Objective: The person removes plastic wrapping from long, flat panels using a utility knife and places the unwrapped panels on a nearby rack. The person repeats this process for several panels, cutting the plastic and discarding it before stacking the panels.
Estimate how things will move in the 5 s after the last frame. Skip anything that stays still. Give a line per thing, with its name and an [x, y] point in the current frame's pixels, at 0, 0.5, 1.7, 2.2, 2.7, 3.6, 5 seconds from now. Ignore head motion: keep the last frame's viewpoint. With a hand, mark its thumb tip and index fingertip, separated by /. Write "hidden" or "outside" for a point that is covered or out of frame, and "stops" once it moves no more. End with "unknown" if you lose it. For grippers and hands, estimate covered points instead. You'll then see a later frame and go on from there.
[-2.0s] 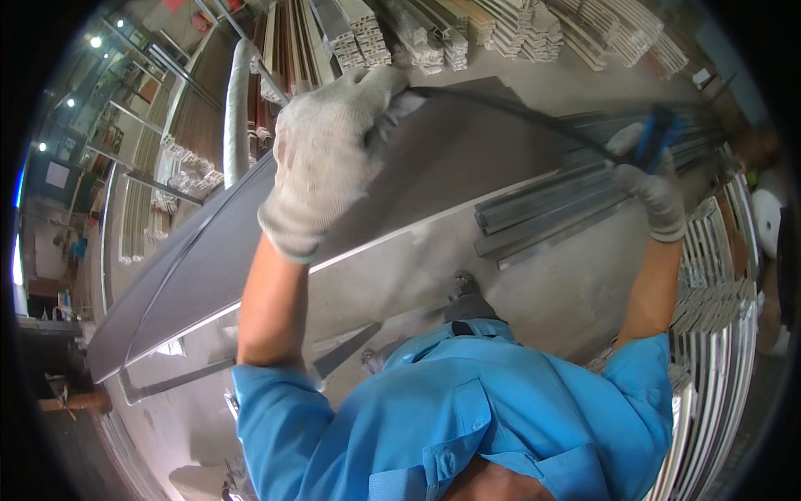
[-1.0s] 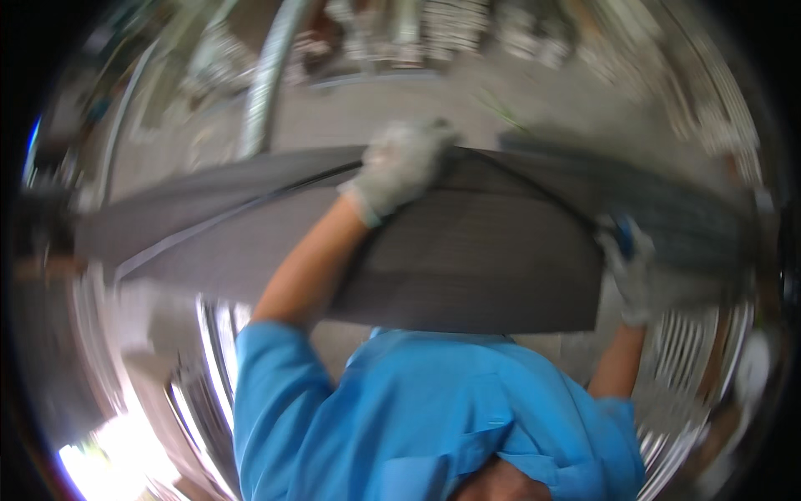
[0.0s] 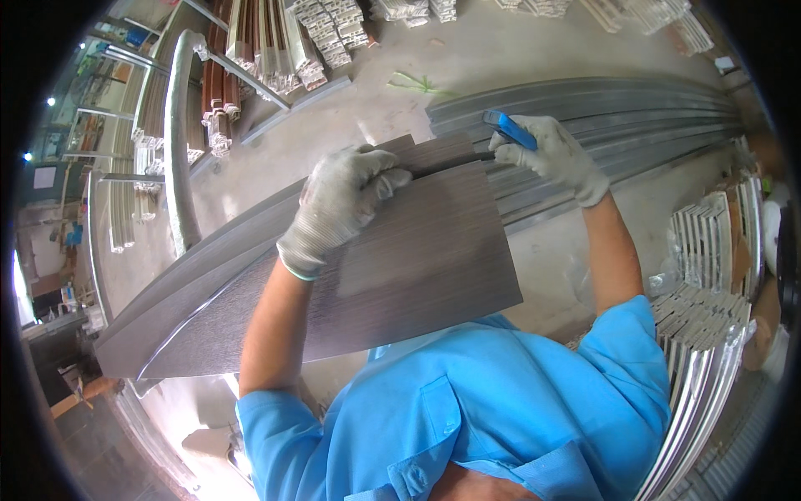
blue hand tool: [511, 129] [503, 125] [489, 150] [470, 160] [488, 144] [480, 146] [436, 154]
long black rubber strip: [260, 261] [285, 239] [286, 242] [262, 254] [239, 269] [285, 224] [201, 273]
left hand: [406, 186]/[399, 169] [468, 193]/[445, 163] [430, 180]/[426, 169] [289, 254]/[281, 231] [294, 241]/[296, 224] [463, 190]/[458, 168] [214, 280]/[210, 268]
right hand: [494, 152]/[501, 150] [498, 158]/[507, 160] [494, 161]/[474, 146] [482, 170]/[462, 151] [492, 174]/[486, 157] [495, 177]/[484, 170] [446, 161]/[431, 140]

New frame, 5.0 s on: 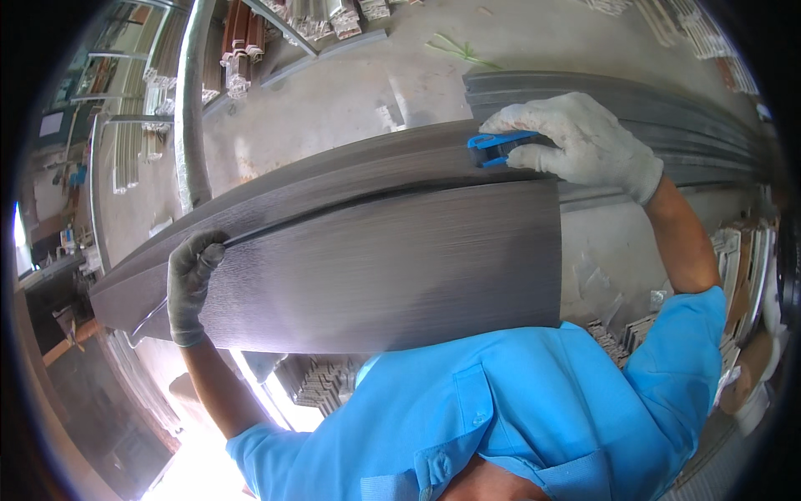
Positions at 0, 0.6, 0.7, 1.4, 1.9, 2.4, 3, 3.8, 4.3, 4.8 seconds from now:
blue hand tool: [503, 148] [380, 180] [318, 192] [561, 120] [608, 138] [616, 145] [373, 175] [213, 210] [189, 216] [193, 213]
long black rubber strip: [213, 249] [205, 233] [209, 234] [211, 230] [211, 229] [210, 236] [148, 262] [161, 242] [167, 234] [150, 251]
left hand: [224, 248]/[221, 233] [231, 219]/[227, 223] [231, 218]/[227, 222] [225, 221]/[221, 222] [222, 222]/[220, 223] [226, 221]/[222, 220] [153, 249]/[154, 244] [158, 232]/[162, 232] [157, 230]/[161, 225] [134, 264]/[134, 255]
right hand: [515, 160]/[499, 130] [384, 188]/[370, 172] [332, 198]/[326, 186] [572, 139]/[546, 106] [583, 176]/[581, 138] [585, 158]/[592, 130] [373, 188]/[369, 160] [215, 222]/[217, 204] [194, 229]/[197, 205] [191, 223]/[192, 202]

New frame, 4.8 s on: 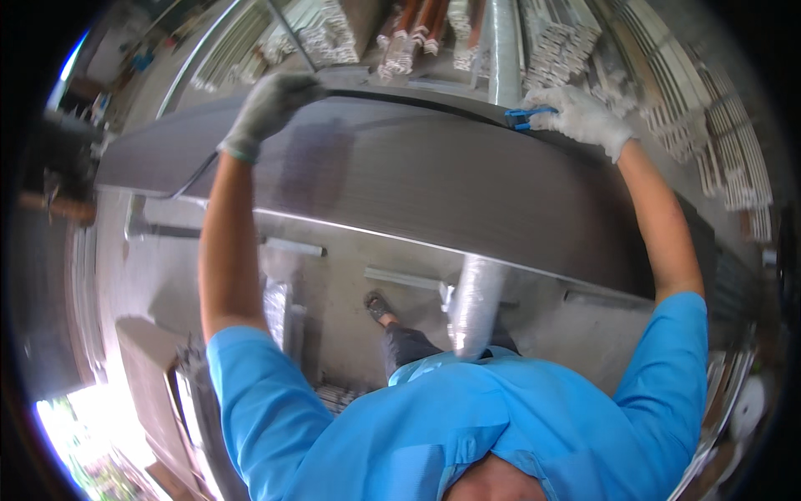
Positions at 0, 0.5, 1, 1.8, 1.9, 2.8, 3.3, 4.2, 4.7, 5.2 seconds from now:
blue hand tool: [529, 118] [521, 121] [301, 91] [415, 96] [348, 89] [300, 94] [198, 108] [212, 103] stops
long black rubber strip: [388, 98] [330, 100] [327, 109] [320, 108] [311, 106] [237, 108] [225, 118] [203, 118] [183, 120] [185, 123]
left hand: [315, 94]/[316, 89] [237, 103]/[234, 103] [234, 103]/[229, 106] [237, 104]/[233, 108] [240, 102]/[236, 107] [180, 113]/[181, 115] [180, 115]/[180, 120] [176, 115]/[175, 121] [129, 157]/[133, 159] [138, 135]/[139, 134]
right hand: [529, 123]/[528, 110] [515, 128]/[517, 117] [306, 97]/[318, 91] [408, 103]/[412, 93] [341, 98]/[353, 89] [290, 101]/[302, 94] [200, 113]/[208, 106] [209, 109]/[215, 99] [211, 110]/[218, 100] [208, 116]/[220, 105]

